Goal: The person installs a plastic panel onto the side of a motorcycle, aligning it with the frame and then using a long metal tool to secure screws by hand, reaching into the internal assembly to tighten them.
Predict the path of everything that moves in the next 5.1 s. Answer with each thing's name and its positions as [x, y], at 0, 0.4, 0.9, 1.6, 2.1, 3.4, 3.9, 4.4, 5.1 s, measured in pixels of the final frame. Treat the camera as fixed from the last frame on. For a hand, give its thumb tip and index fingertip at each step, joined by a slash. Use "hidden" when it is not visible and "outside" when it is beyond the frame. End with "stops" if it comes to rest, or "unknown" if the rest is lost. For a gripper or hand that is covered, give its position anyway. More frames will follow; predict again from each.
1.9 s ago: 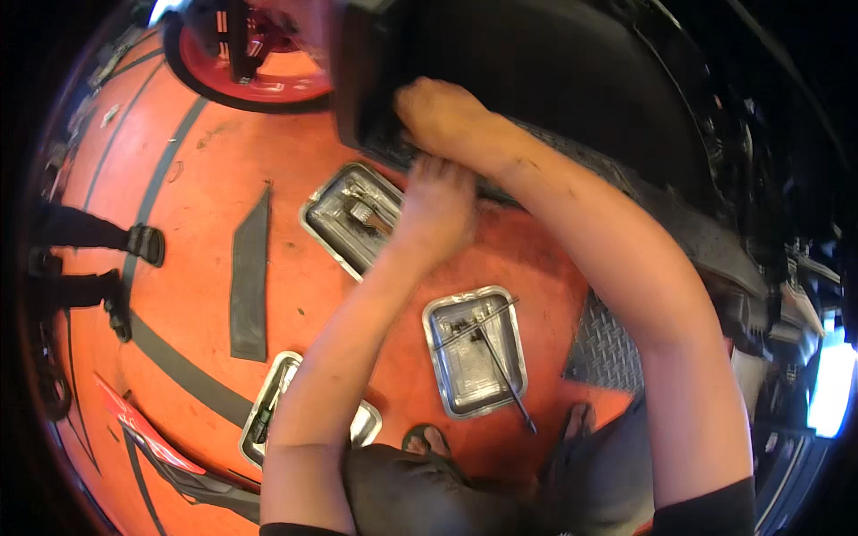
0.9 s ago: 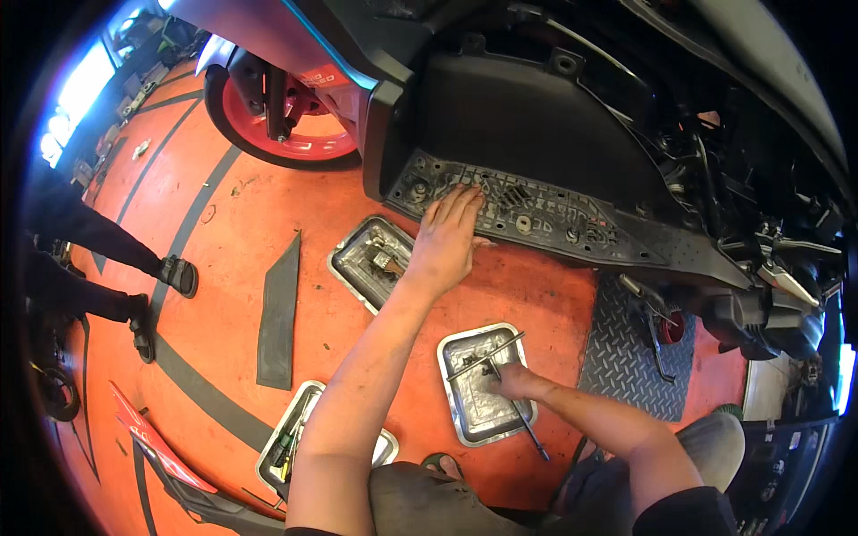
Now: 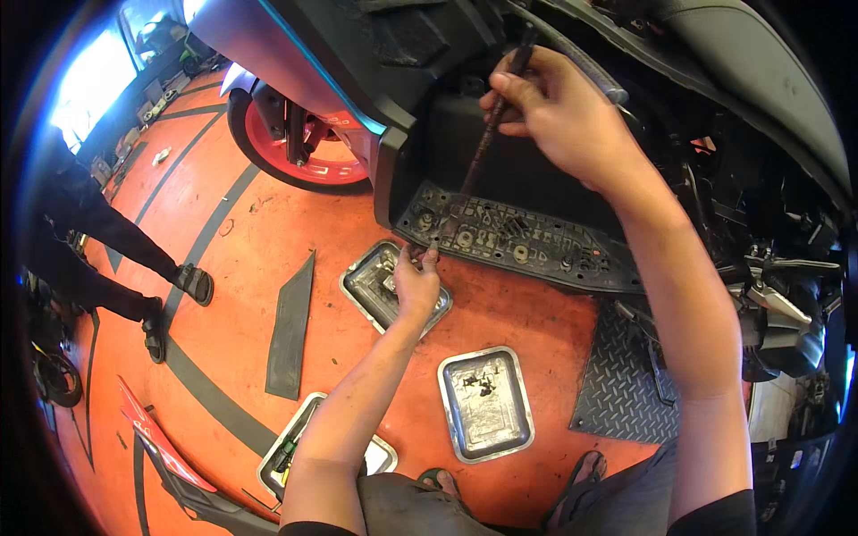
metal T-handle socket wrench: [491, 129] [458, 122] [447, 106] [489, 110] [493, 124] [503, 115] stops
left hand: [430, 249]/[421, 244] [433, 247]/[425, 241] [433, 249]/[423, 240] [438, 249]/[425, 241] [438, 235]/[403, 215] [435, 218]/[439, 193] [439, 212]/[442, 197] [437, 212]/[447, 199] [428, 215]/[445, 200]
right hand: [496, 82]/[491, 90] [456, 108]/[465, 113] [441, 107]/[451, 113] [464, 120]/[479, 126] [437, 136]/[469, 143] [517, 84]/[466, 57] [473, 98]/[523, 138] [553, 117]/[482, 86] [493, 91]/[484, 60]

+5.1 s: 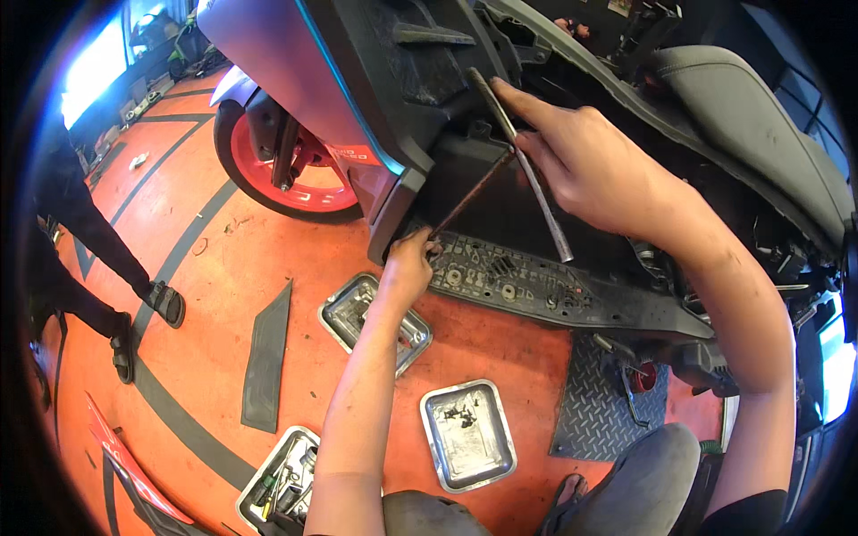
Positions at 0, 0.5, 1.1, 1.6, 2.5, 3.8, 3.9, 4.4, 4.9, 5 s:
metal T-handle socket wrench: [505, 159] [500, 171] [443, 162] [450, 168] [450, 190] [481, 187] [485, 186] [457, 186] [458, 162] [452, 146]
left hand: [414, 251]/[432, 236] [431, 246]/[430, 231] [444, 192]/[457, 166] [451, 207]/[460, 192] [452, 222]/[475, 197] [455, 224]/[462, 199] [469, 220]/[471, 198] [459, 229]/[475, 207] [453, 218]/[461, 191] [471, 216]/[479, 186]
right hand: [517, 144]/[507, 109] [493, 145]/[538, 154] [509, 165]/[498, 130] [469, 168]/[490, 159] [474, 200]/[488, 193] [499, 187]/[492, 143] [520, 188]/[484, 146] [473, 198]/[496, 184] [469, 156]/[491, 169] [478, 141]/[493, 173]

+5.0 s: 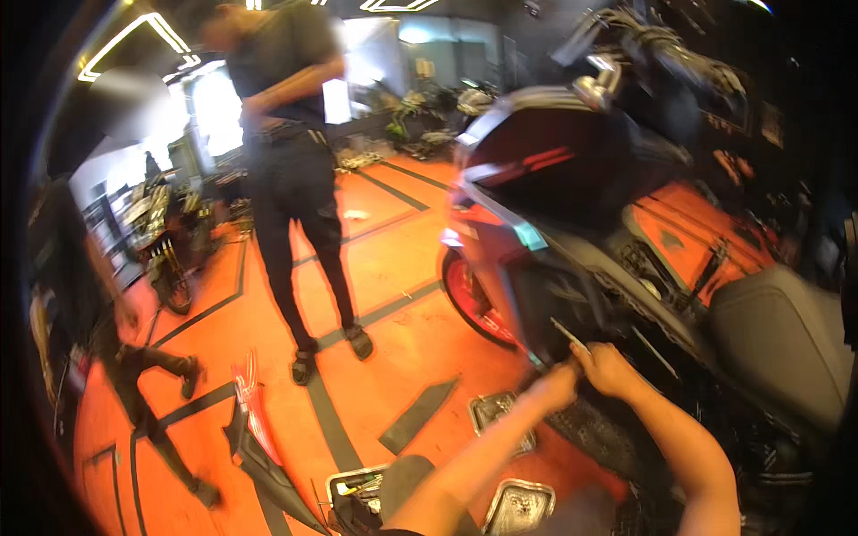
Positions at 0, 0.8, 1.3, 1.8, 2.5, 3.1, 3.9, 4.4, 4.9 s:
metal T-handle socket wrench: [572, 339] [563, 385] [569, 349] [565, 352] [572, 362] [565, 344] [563, 359] [566, 372] [550, 356]
left hand: [574, 380]/[586, 363] [565, 380]/[561, 373] [526, 333]/[549, 316] [529, 336]/[553, 307] [558, 388]/[560, 371] [558, 370]/[567, 363] [561, 389]/[560, 375] [557, 384]/[561, 378] [553, 381]/[560, 373]
right hand: [577, 347]/[587, 361] [567, 380]/[578, 370] [569, 358]/[578, 361] [553, 351]/[549, 367] [581, 338]/[548, 362] [565, 360]/[577, 351] [561, 354]/[561, 369] [569, 373]/[571, 360] [558, 365]/[568, 365]

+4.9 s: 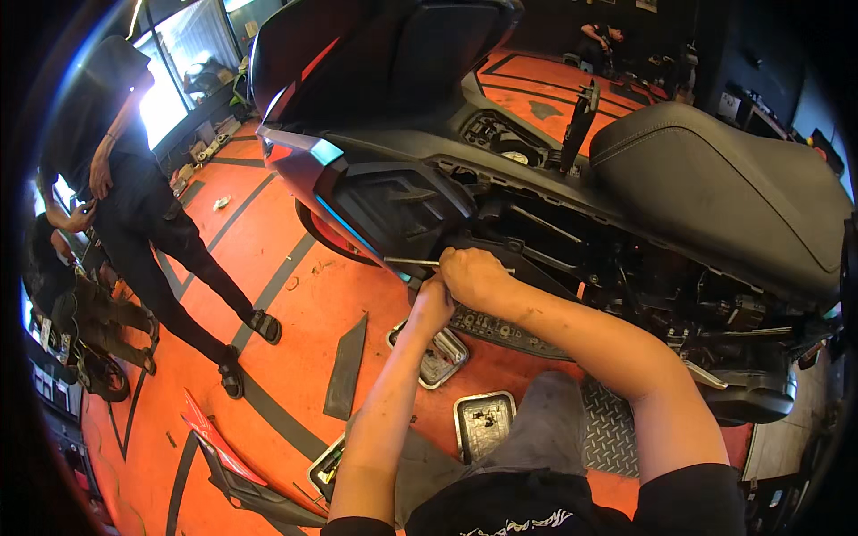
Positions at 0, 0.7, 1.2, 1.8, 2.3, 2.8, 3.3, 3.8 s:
metal T-handle socket wrench: [436, 265] [445, 261] [441, 258] [439, 282] [452, 263] [459, 267] [465, 248] [462, 239]
left hand: [451, 290]/[455, 279] [459, 292]/[456, 284] [447, 295]/[452, 288] [453, 294]/[453, 289] [460, 296]/[462, 290] [456, 282]/[459, 269] [461, 294]/[454, 289] [461, 319]/[457, 308]
right hand: [445, 272]/[457, 268] [431, 272]/[442, 300] [451, 290]/[456, 287] [461, 293]/[464, 285] [457, 288]/[464, 296] [481, 266]/[445, 244] [465, 260]/[480, 252] [451, 247]/[460, 238]

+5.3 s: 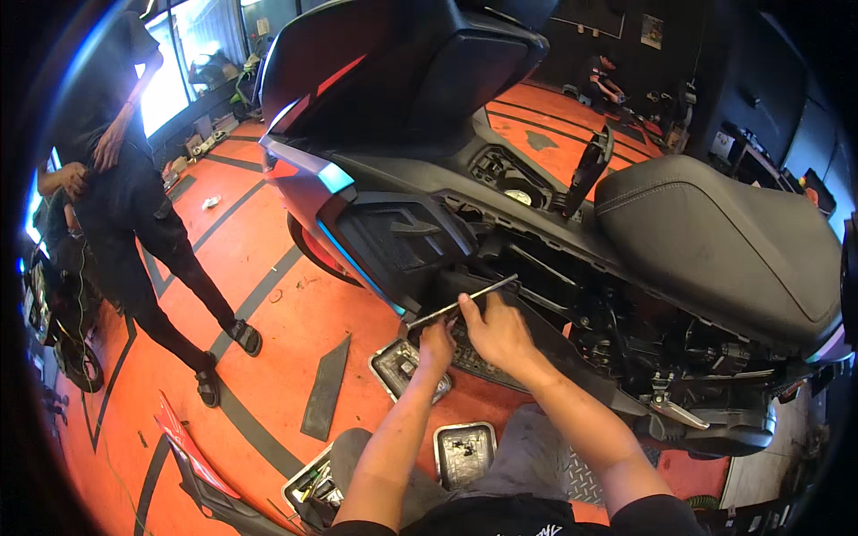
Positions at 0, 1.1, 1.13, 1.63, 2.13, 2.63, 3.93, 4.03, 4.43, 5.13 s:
metal T-handle socket wrench: [460, 306] [457, 299] [461, 302] [437, 296] [444, 283] [432, 300] [438, 280] [424, 285] [451, 317] [437, 294]
left hand: [456, 321]/[457, 314] [455, 335]/[451, 323] [460, 333]/[455, 321] [441, 312]/[448, 297] [441, 321]/[431, 295] [447, 316]/[447, 315] [442, 319]/[441, 297] [444, 319]/[443, 305] [441, 317]/[442, 311] [447, 324]/[448, 309]
right hand: [465, 298]/[481, 297] [446, 300]/[443, 314] [450, 298]/[444, 312] [449, 306]/[456, 290] [444, 293]/[456, 289] [434, 298]/[443, 317] [437, 291]/[453, 300] [426, 292]/[441, 309] [450, 315]/[439, 297] [441, 302]/[458, 299]

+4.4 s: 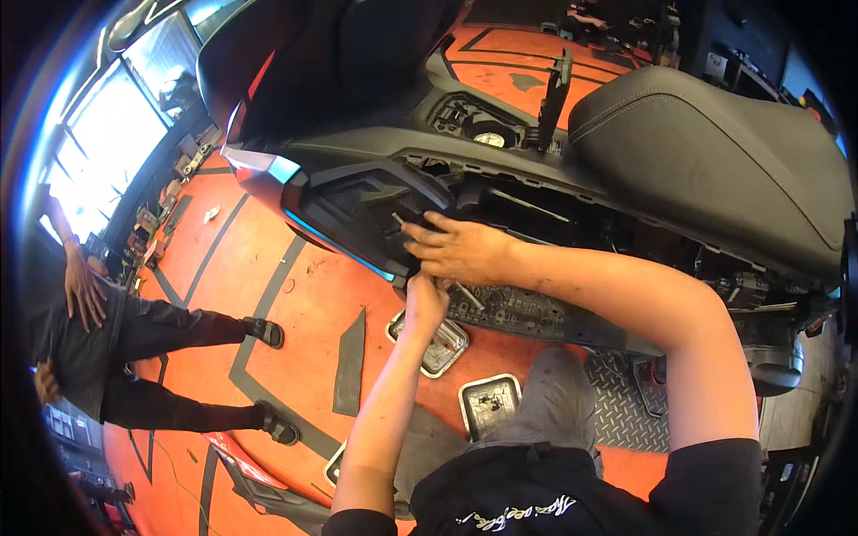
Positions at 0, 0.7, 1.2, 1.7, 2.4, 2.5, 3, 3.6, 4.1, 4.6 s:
metal T-handle socket wrench: [445, 275] [428, 253] [440, 262] [436, 257] [456, 266] [452, 275] [443, 246] [446, 278] [445, 258] [452, 252]
left hand: [438, 276]/[438, 270] [446, 282]/[445, 266] [437, 277]/[443, 264] [440, 279]/[452, 260] [450, 271]/[453, 268] [449, 280]/[451, 278] [450, 278]/[448, 266] [446, 296]/[443, 294] [448, 294]/[444, 285] [456, 266]/[456, 264]
right hand: [441, 273]/[426, 257] [430, 261]/[448, 255] [450, 255]/[427, 238] [444, 268]/[456, 257] [454, 261]/[436, 252] [450, 272]/[437, 261] [439, 254]/[466, 251] [427, 263]/[446, 245] [445, 266]/[467, 259] [452, 260]/[469, 259]

